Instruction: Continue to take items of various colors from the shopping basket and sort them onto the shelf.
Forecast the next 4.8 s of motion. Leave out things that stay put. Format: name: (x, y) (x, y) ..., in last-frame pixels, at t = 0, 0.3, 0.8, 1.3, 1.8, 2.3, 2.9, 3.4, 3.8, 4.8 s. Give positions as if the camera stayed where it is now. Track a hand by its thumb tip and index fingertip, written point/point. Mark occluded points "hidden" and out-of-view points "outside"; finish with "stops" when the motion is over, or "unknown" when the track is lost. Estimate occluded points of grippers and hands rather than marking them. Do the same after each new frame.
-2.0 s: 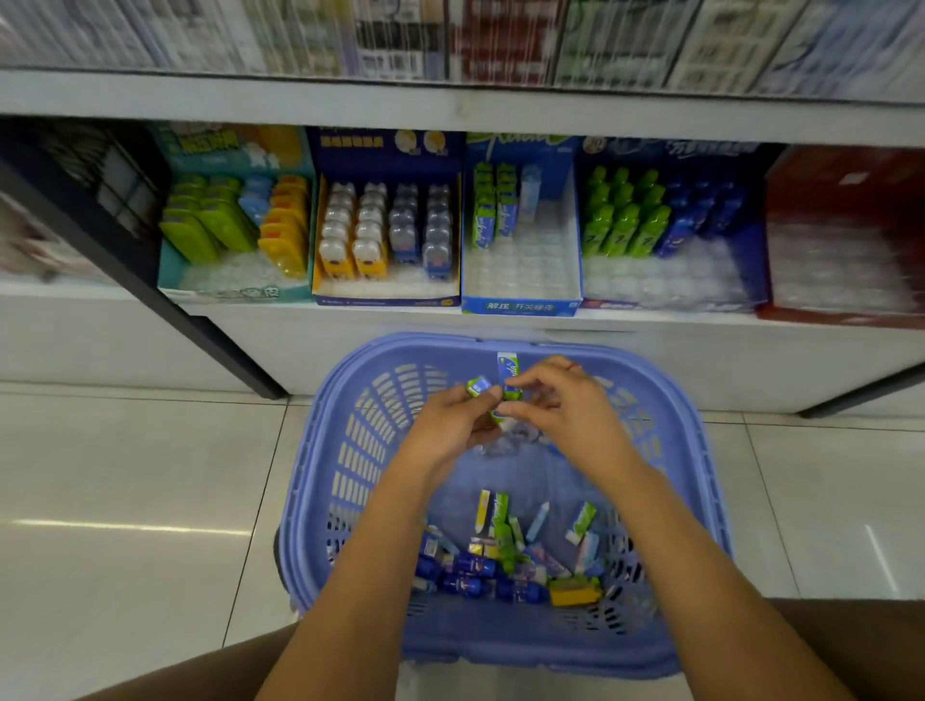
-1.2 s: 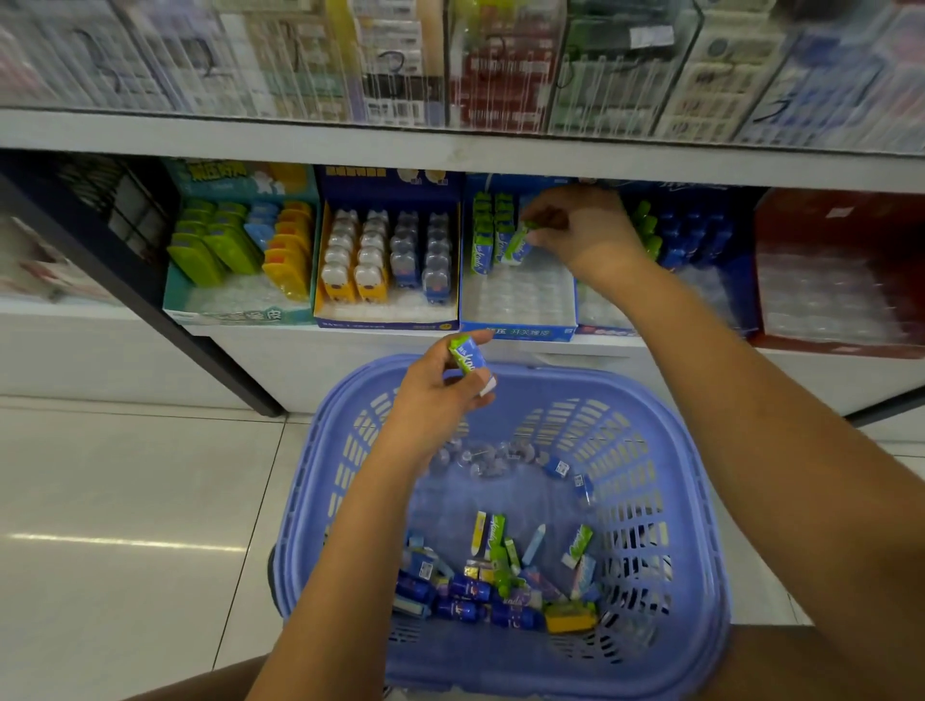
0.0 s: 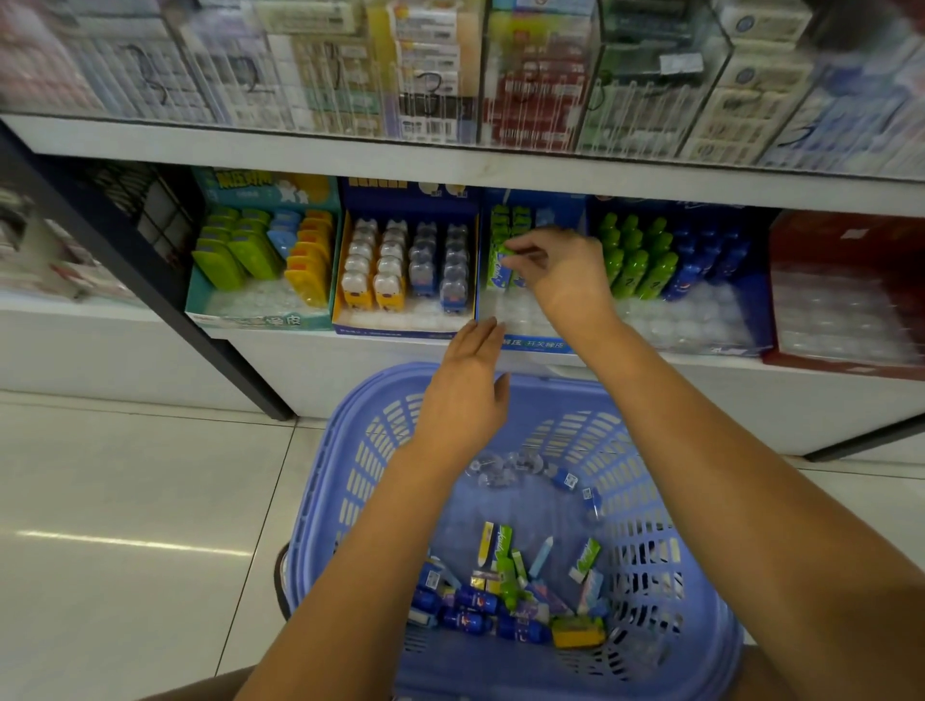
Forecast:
light blue and pink eraser: (541, 556) (541, 556) (541, 556) (537, 500) (564, 403) (573, 241) (545, 247) stops
purple and yellow eraser: (486, 543) (486, 543) (486, 543) (490, 523) (508, 423) (499, 364) (501, 346) (567, 250) (566, 226) (563, 230)
left hand: (504, 368)/(497, 313) (503, 366)/(498, 314) (478, 531)/(484, 519) (485, 540)/(472, 531) (503, 428)/(508, 427) (498, 372)/(505, 360) (504, 365)/(501, 337) (544, 328)/(530, 289) (541, 365)/(536, 307) (461, 568)/(451, 564)
right hand: (504, 259)/(505, 245) (500, 272)/(504, 260) (544, 529)/(551, 521) (529, 503)/(527, 518) (566, 412)/(545, 390) (586, 233)/(586, 219) (549, 238)/(550, 236) (578, 242)/(577, 233) (578, 211)/(569, 216) (569, 491)/(573, 469)

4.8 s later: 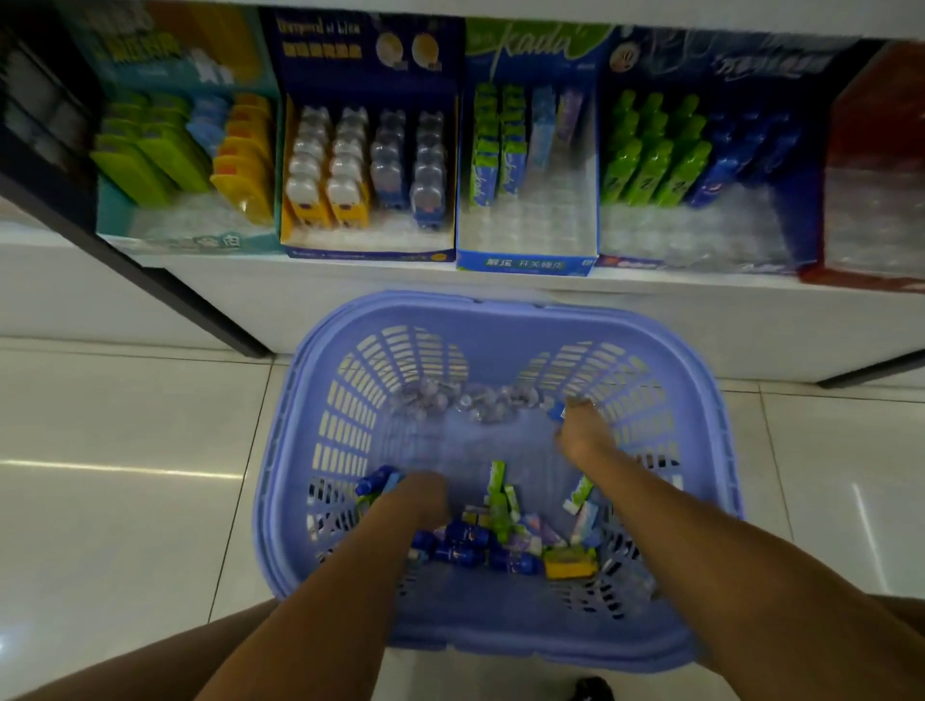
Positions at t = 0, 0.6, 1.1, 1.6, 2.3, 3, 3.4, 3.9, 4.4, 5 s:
blue eraser with clear cap: (558, 412) (483, 434) (439, 416) (378, 338) (349, 290) (428, 208) (422, 226) stops
blue eraser with clear cap: (588, 435) (588, 435) (543, 378) (444, 257) (396, 196) (386, 204) stops
green and blue Kada eraser: (578, 494) (578, 494) (578, 494) (578, 494) (578, 494) (578, 494) (578, 494) (578, 494) (569, 498) (538, 368)
green bottle-shaped eraser: (500, 516) (500, 516) (500, 516) (500, 516) (500, 516) (500, 516) (500, 516) (500, 516) (505, 521) (469, 404)
left hand: (451, 506)/(441, 501) (476, 417)/(481, 433) (444, 380)/(447, 414) (375, 287)/(395, 313) (344, 283)/(345, 261) (408, 290)/(391, 236) (406, 293)/(390, 236) (460, 400)/(464, 400) (508, 512)/(482, 511) (473, 396)/(469, 412)
right hand: (565, 425)/(570, 402) (500, 435)/(504, 441) (546, 454)/(556, 442) (460, 257)/(439, 241) (383, 195)/(392, 169) (430, 203)/(434, 179) (422, 222)/(425, 205) (499, 390)/(499, 378) (579, 486)/(582, 488) (531, 354)/(509, 357)

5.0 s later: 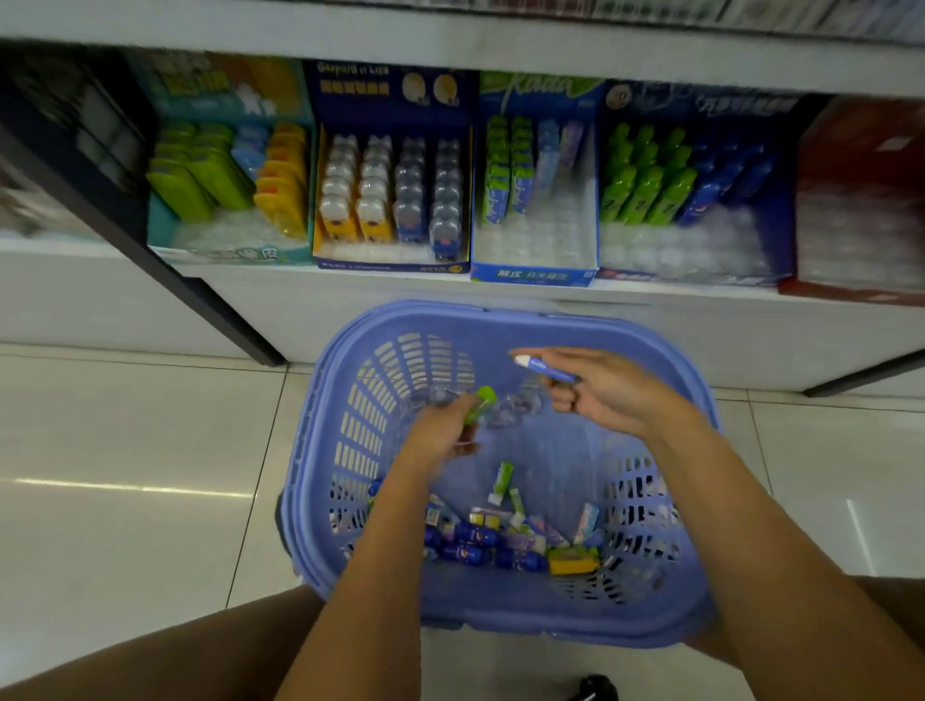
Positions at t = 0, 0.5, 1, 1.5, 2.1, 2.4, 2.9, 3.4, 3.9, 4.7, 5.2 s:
green and blue Kada eraser: (545, 369) (547, 181) (521, 201) stops
green bottle-shaped eraser: (478, 405) (429, 316) (463, 291) (498, 296) (643, 217) (698, 189) (619, 207) (618, 215) stops
left hand: (482, 397)/(479, 412) (445, 311)/(439, 316) (481, 311)/(473, 294) (518, 306)/(485, 285) (628, 245)/(626, 215) (601, 286)/(602, 231) (594, 282)/(605, 228) (546, 338)/(550, 329) (434, 517)/(441, 504) (442, 419)/(449, 448) (436, 430)/(434, 445)
right hand: (538, 357)/(517, 359) (557, 180)/(567, 161) (520, 197)/(523, 176) (500, 271)/(505, 258) (664, 199)/(675, 178) (720, 175)/(727, 153) (624, 203)/(623, 180) (583, 293)/(601, 280) (586, 504)/(586, 496) (514, 510)/(507, 499) (504, 503)/(503, 499)

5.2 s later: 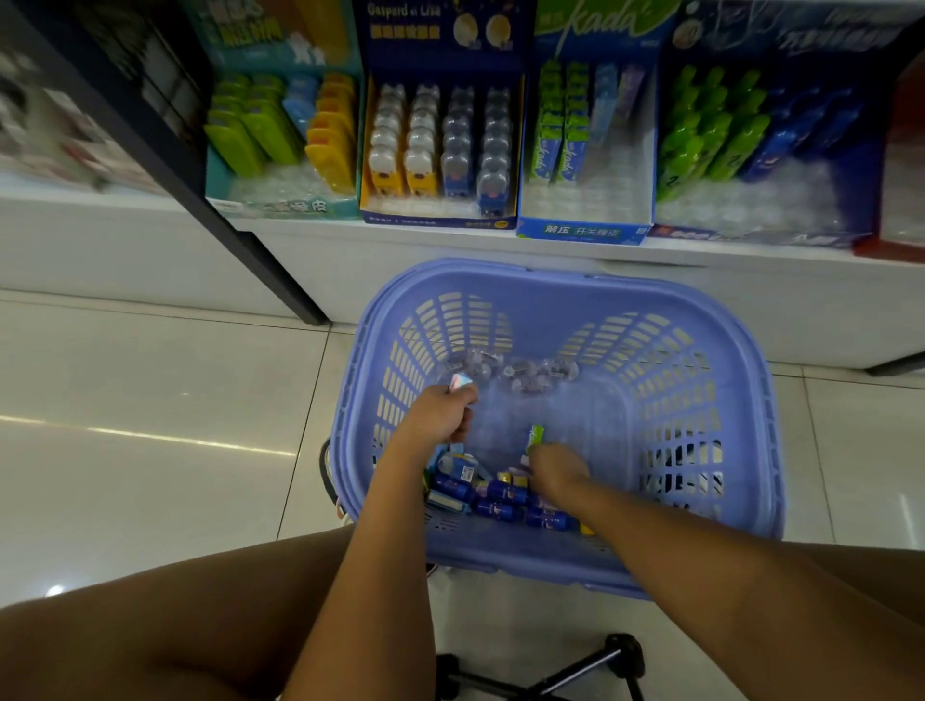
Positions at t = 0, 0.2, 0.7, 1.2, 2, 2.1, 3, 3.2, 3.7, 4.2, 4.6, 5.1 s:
light blue and pink eraser: (461, 386) (456, 381) (507, 320) (502, 287) (515, 277) (521, 279) (593, 161) (603, 148) stops
light blue and pink eraser: hidden (528, 467) (581, 315) (621, 123) (601, 131) (599, 130) (604, 111) stops
green and blue Kada eraser: (557, 461) (557, 461) (557, 461) (557, 461) (557, 461) (557, 461) (557, 461) (557, 461) (557, 461) (557, 461) (550, 450) (585, 388)
left hand: (475, 390)/(472, 404) (471, 386)/(468, 402) (551, 317)/(557, 328) (498, 251)/(548, 270) (515, 258)/(551, 255) (525, 266)/(550, 257) (574, 253)/(564, 186) (571, 254)/(567, 186) (571, 256)/(567, 187) (479, 466)/(475, 462) (488, 445)/(486, 440) (531, 430)/(523, 440)
right hand: (537, 467)/(537, 464) (524, 462)/(544, 473) (588, 309)/(582, 294) (634, 106)/(632, 88) (606, 115)/(604, 101) (602, 119)/(607, 92) (603, 146)/(602, 127) (616, 126)/(619, 108) (604, 128)/(606, 115) (549, 426)/(566, 422) (545, 427)/(551, 430) (598, 386)/(588, 381)

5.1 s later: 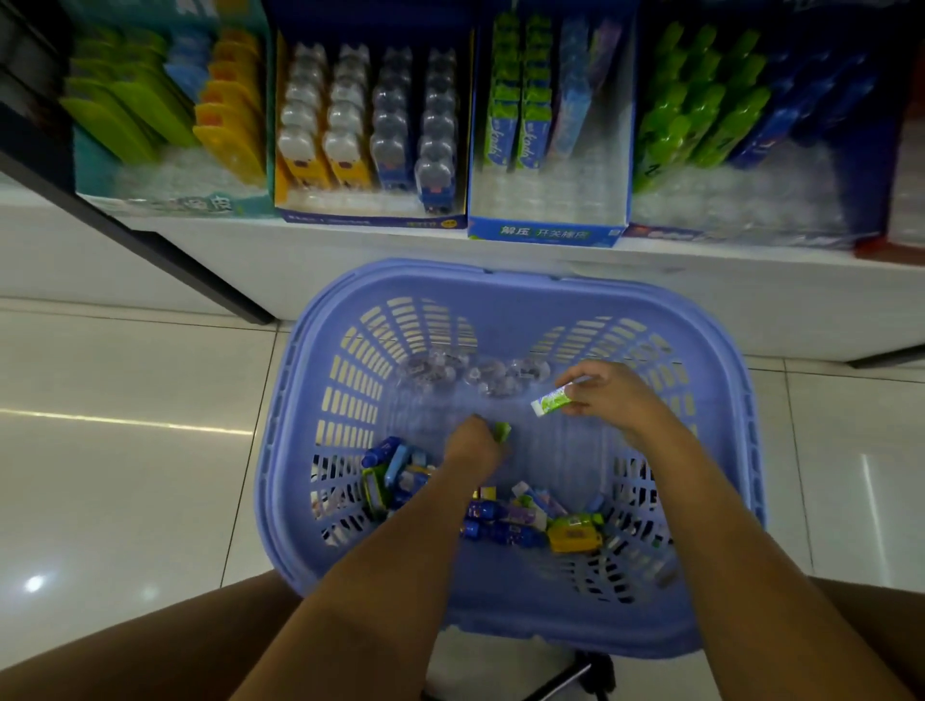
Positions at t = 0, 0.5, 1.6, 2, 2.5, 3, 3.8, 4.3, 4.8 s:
green and blue Kada eraser: (555, 399) (582, 333) (499, 154) stops
green and blue Kada eraser: (500, 434) (521, 331) (441, 286) (472, 231) (535, 145) (532, 155) stops
green and blue Kada eraser: hidden (519, 520) (519, 520) (519, 520) (519, 520) (519, 520) (547, 468) (630, 266) (549, 129)
light blue and pink eraser: hidden hidden hidden hidden hidden hidden hidden (510, 310) (427, 250)
left hand: (500, 438)/(491, 448) (559, 329)/(553, 352) (435, 271)/(486, 277) (479, 234)/(482, 216) (524, 282)/(511, 194) (488, 334)/(492, 317) (499, 480)/(489, 478) (514, 327)/(533, 345) (414, 260)/(455, 278)
right hand: (569, 397)/(558, 390) (566, 274)/(589, 320) (496, 145)/(499, 113) (480, 224)/(480, 198) (545, 142)/(545, 116) (516, 261)/(530, 248) (548, 465)/(568, 462) (625, 247)/(611, 257) (528, 152)/(532, 109)

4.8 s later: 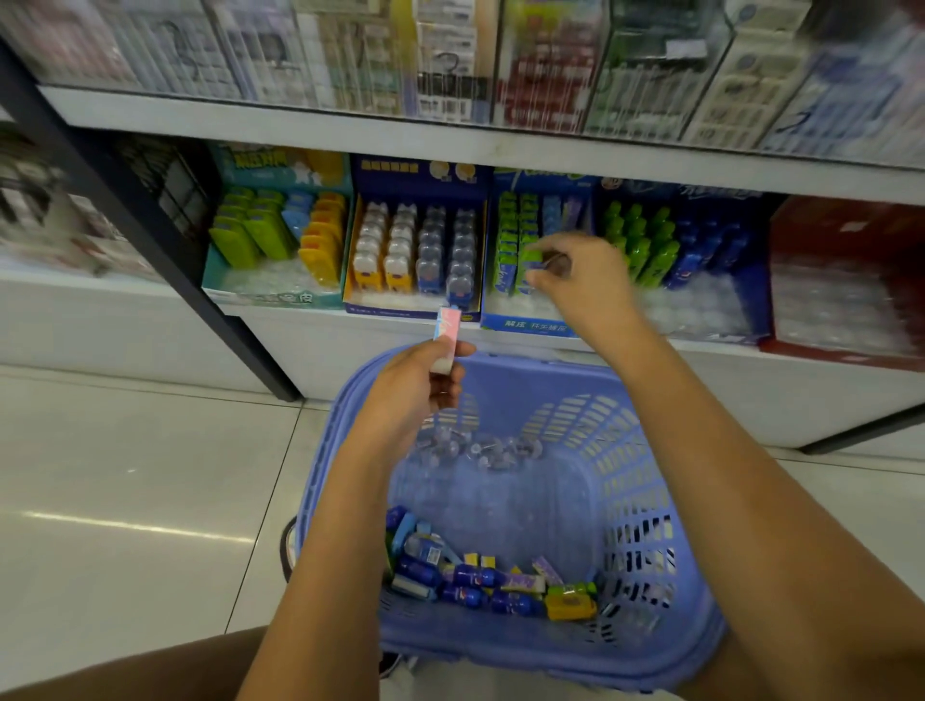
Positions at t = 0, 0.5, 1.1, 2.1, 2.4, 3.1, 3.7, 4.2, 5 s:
green and blue Kada eraser: (538, 260) (506, 269) (502, 282) stops
light blue and pink eraser: (445, 338) (454, 340) (459, 342) (558, 258) stops
purple and yellow eraser: (548, 571) (548, 571) (548, 571) (548, 571) (548, 571) (548, 571) (534, 563) (576, 495) (608, 248)
left hand: (446, 339)/(474, 351) (452, 342)/(480, 353) (460, 349)/(486, 351) (535, 356)/(528, 295) (532, 361)/(527, 296) (425, 545)/(432, 533) (490, 540)/(491, 527) (526, 581)/(519, 572) (498, 378)/(488, 370)
right hand: (524, 273)/(526, 247) (512, 268)/(517, 250) (505, 282)/(513, 267) (560, 254)/(559, 235) (556, 251)/(563, 236) (531, 503)/(536, 492) (547, 577)/(538, 571) (577, 483)/(566, 478) (625, 246)/(628, 236)

